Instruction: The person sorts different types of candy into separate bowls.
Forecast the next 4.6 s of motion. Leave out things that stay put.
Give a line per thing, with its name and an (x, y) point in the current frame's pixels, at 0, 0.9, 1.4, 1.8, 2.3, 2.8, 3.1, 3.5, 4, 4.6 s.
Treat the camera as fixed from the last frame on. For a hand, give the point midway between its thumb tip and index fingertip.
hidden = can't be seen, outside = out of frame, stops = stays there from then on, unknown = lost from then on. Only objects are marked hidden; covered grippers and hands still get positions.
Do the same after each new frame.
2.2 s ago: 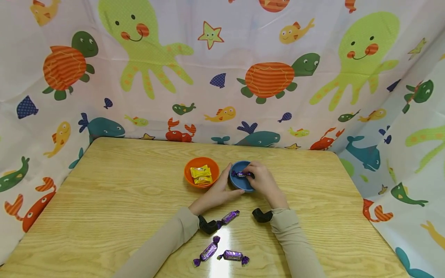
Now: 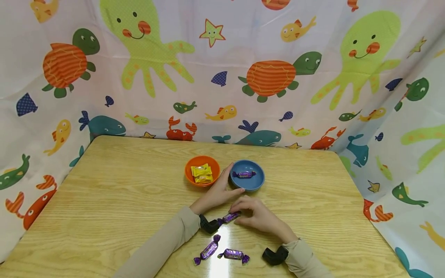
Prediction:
purple wrapped candy: (229, 218) (237, 211) (246, 179) stops
right hand: (233, 217) (243, 209) (251, 180) (250, 177) (249, 179) (247, 179) (243, 181) (233, 198) (217, 241) (212, 252)

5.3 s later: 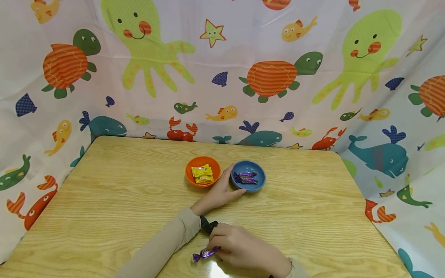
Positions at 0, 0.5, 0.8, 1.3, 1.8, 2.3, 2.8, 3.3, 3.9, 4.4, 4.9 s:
purple wrapped candy: (208, 253) (217, 225) (231, 199) (245, 174) stops
purple wrapped candy: (234, 256) (234, 256) (234, 256) (234, 256) (234, 256) (234, 256) (234, 256) (234, 256) (234, 259) (233, 258) (237, 230)
right hand: (213, 250) (226, 225) (237, 200) (252, 174) (246, 179) (247, 178) (246, 186) (237, 230) (235, 259) (235, 257) (239, 230)

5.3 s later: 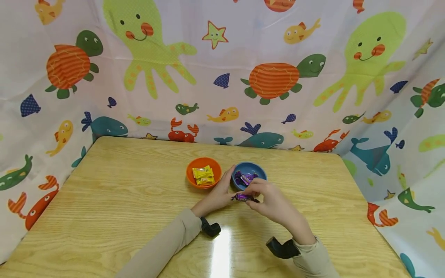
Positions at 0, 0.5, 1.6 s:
purple wrapped candy: (243, 197) (249, 173) (249, 176)
right hand: (245, 199) (251, 174) (252, 179)

